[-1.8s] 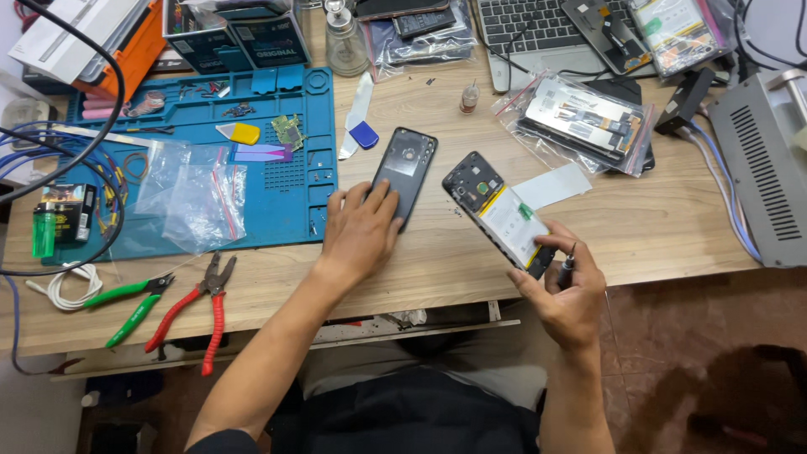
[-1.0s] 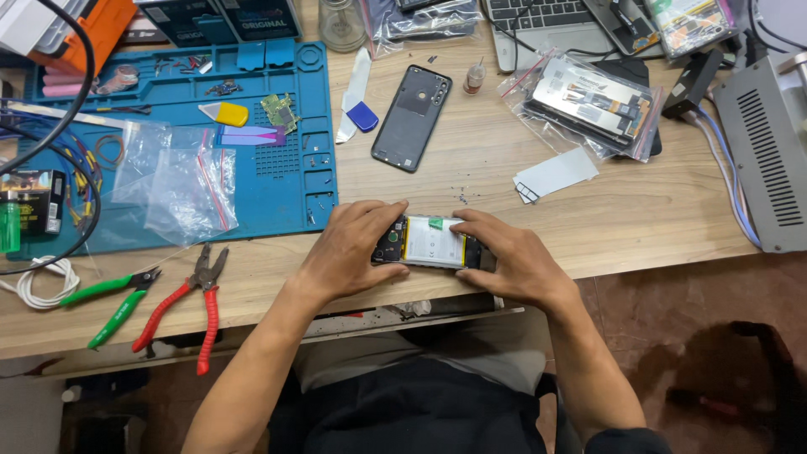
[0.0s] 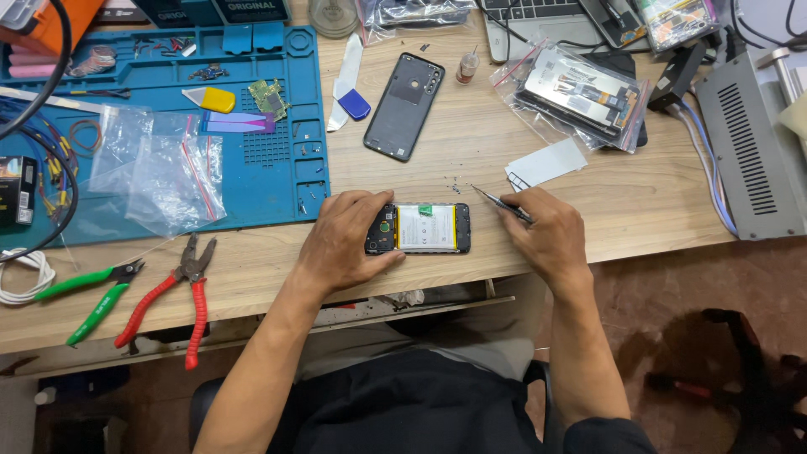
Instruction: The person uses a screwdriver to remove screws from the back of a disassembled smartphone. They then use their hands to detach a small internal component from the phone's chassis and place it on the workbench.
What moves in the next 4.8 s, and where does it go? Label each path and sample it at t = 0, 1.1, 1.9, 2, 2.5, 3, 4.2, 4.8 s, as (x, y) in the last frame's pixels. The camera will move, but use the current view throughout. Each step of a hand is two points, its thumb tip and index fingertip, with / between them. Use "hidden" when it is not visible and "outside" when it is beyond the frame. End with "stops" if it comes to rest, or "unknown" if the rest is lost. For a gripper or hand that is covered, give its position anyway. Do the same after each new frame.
precision screwdriver: (507, 208) (405, 216) (426, 211) (423, 205) (427, 214) (428, 220) (417, 214) (370, 212)
left hand: (400, 254)/(390, 192) (365, 207)/(363, 198) (366, 198)/(366, 192) (367, 199)/(365, 190) (373, 209)/(372, 202) (368, 207)/(367, 202) (344, 240)/(344, 236) (352, 253)/(348, 240)
right hand: (497, 208)/(500, 202) (402, 219)/(397, 209) (428, 216)/(429, 203) (432, 216)/(437, 203) (430, 215)/(436, 207) (431, 220)/(439, 214) (413, 216)/(413, 209) (368, 211)/(368, 206)

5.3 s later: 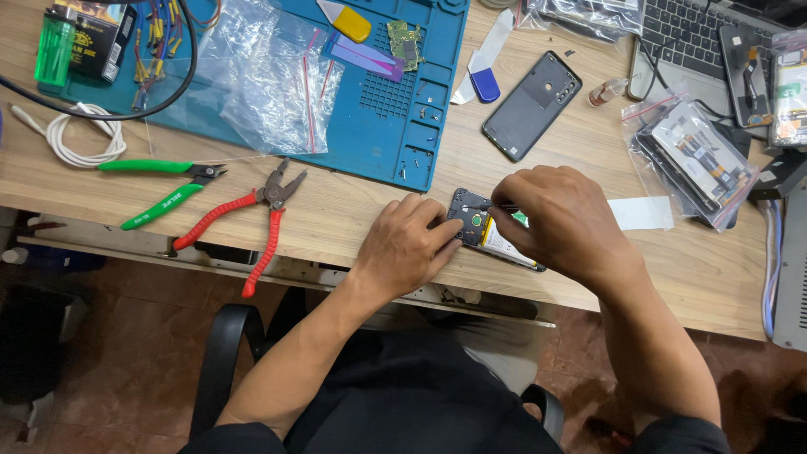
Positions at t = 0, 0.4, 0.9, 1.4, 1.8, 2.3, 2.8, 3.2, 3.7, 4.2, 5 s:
opened smartphone with exposed battery: (496, 232) (495, 234) (499, 236) (500, 235) (501, 235) (510, 231) (512, 233) (512, 233) (512, 233) (512, 233) (501, 231)
precision screwdriver: (498, 207) (485, 204) (484, 203) (487, 199) (484, 201) (624, 190) (600, 211) (559, 231) (544, 239) (544, 240) (516, 210)
left hand: (456, 240)/(456, 227) (457, 240)/(456, 229) (457, 241)/(457, 230) (457, 241)/(457, 230) (456, 241)/(457, 230) (461, 243)/(463, 228) (461, 241)/(466, 226) (486, 234)/(489, 203) (476, 220)/(482, 211) (479, 221)/(477, 215) (472, 256)/(469, 235)
right hand: (495, 208)/(506, 206) (481, 216)/(492, 195) (485, 203)/(508, 199) (483, 211)/(496, 188) (491, 200)/(508, 202) (621, 193)/(626, 181) (596, 212)/(598, 204) (568, 236)/(572, 223) (543, 242)/(545, 229) (541, 243)/(544, 230) (518, 207)/(516, 200)

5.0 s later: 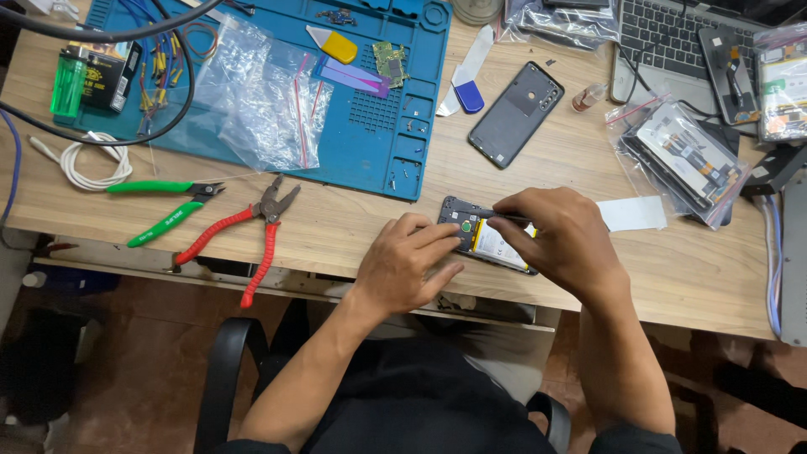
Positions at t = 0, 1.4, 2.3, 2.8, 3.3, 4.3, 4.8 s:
precision screwdriver: (499, 216) (465, 200) (458, 193) (463, 199) (587, 212) (534, 259) (528, 264)
left hand: (461, 262)/(458, 242) (453, 265)/(451, 241) (455, 262)/(454, 242) (457, 262)/(456, 242) (464, 262)/(461, 241) (472, 238)/(481, 218) (466, 235)/(468, 230)
right hand: (501, 213)/(499, 206) (466, 210)/(468, 193) (462, 201)/(454, 180) (465, 202)/(478, 199) (583, 215)/(585, 205) (533, 265)/(541, 257) (523, 267)/(532, 259)

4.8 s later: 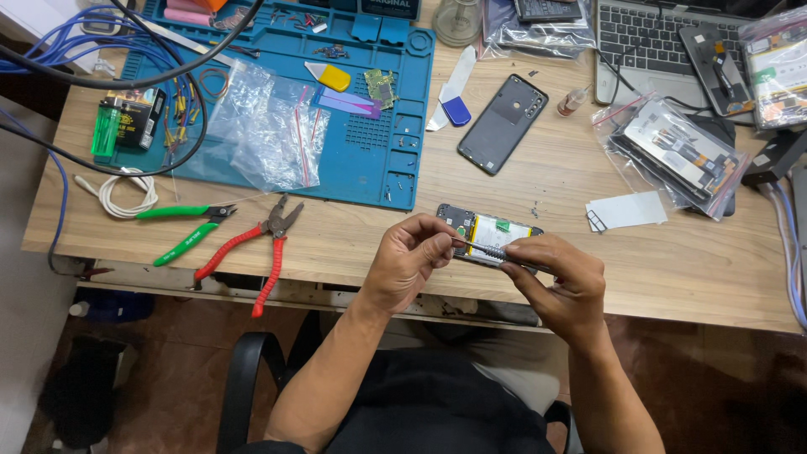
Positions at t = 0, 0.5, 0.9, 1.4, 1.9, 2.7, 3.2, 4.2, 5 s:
opened smartphone with exposed battery: (488, 238) (488, 238) (477, 236) (473, 236) (472, 236) (476, 236) (478, 237) (491, 240) (491, 240)
precision screwdriver: (507, 257) (515, 249) (486, 218) (470, 206) (462, 201) (453, 194) (454, 193) (583, 239) (531, 247)
left hand: (450, 235)/(453, 231) (438, 230)/(443, 214) (441, 252)/(440, 236) (439, 256)/(436, 238) (438, 255)/(436, 239) (439, 255)/(438, 239) (443, 253)/(439, 239) (452, 255)/(447, 239) (473, 223)/(482, 219)
right hand: (502, 261)/(509, 251) (506, 252)/(513, 241) (489, 216)/(487, 212) (472, 210)/(468, 202) (454, 199)/(476, 197) (455, 194)/(470, 187) (453, 196)/(466, 192) (577, 238)/(583, 234) (533, 247)/(538, 238)

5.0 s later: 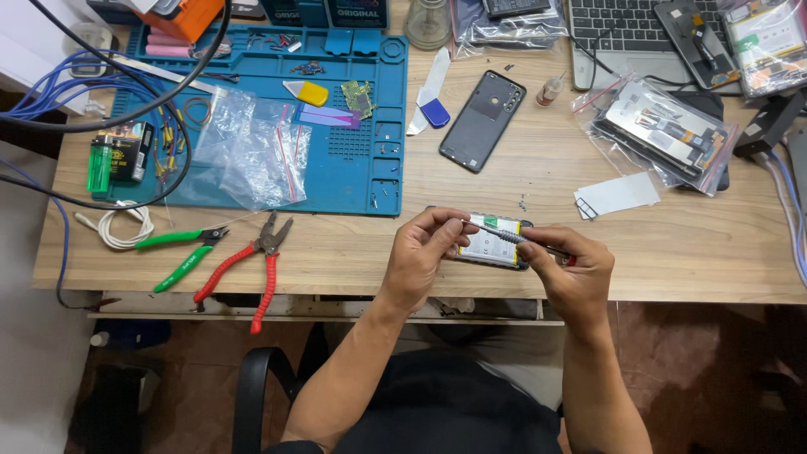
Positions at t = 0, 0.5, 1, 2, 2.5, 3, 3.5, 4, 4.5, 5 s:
precision screwdriver: (518, 240) (513, 244) (511, 245) (485, 208) (481, 205) (462, 201) (465, 200) (467, 196) (470, 196) (573, 190)
left hand: (458, 221)/(467, 216) (461, 228)/(461, 223) (461, 229)/(459, 223) (449, 256)/(444, 234) (449, 255)/(443, 234) (448, 255)/(443, 235) (450, 256)/(446, 235) (452, 256)/(448, 235) (457, 255)/(448, 235) (459, 256)/(451, 237)
right hand: (520, 240)/(524, 230) (510, 244)/(513, 232) (508, 246)/(511, 234) (485, 209)/(481, 204) (479, 208)/(481, 202) (459, 210)/(465, 190) (473, 197)/(488, 192) (469, 200)/(487, 191) (469, 199)/(489, 192) (568, 191)/(570, 181)

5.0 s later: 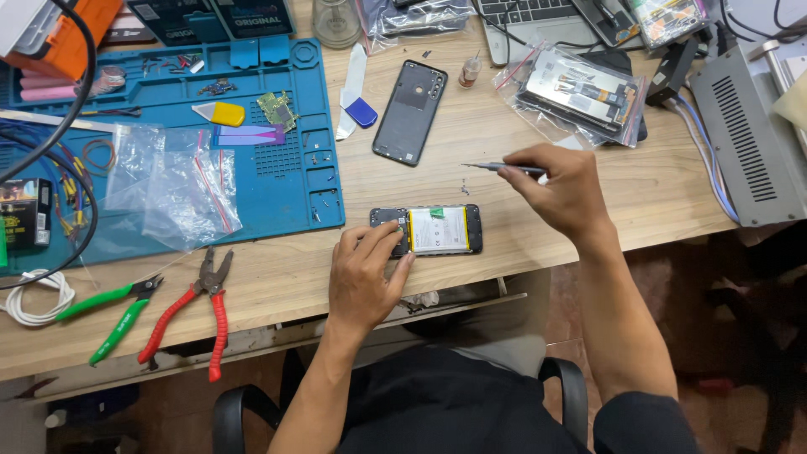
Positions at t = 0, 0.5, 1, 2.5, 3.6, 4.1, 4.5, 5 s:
precision screwdriver: (507, 168) (510, 182) (480, 209) (414, 238) (395, 236) (383, 234) stops
left hand: (412, 254)/(401, 236) (413, 252)/(402, 236) (387, 241)/(384, 226) (359, 239)/(360, 234) (383, 271)/(374, 253) stops
right hand: (503, 170)/(502, 160) (504, 184)/(505, 177) (471, 212)/(471, 203) (409, 243)/(412, 232) (400, 235)/(400, 232) (389, 242)/(388, 225) (390, 243)/(389, 223) (394, 229)/(401, 225)

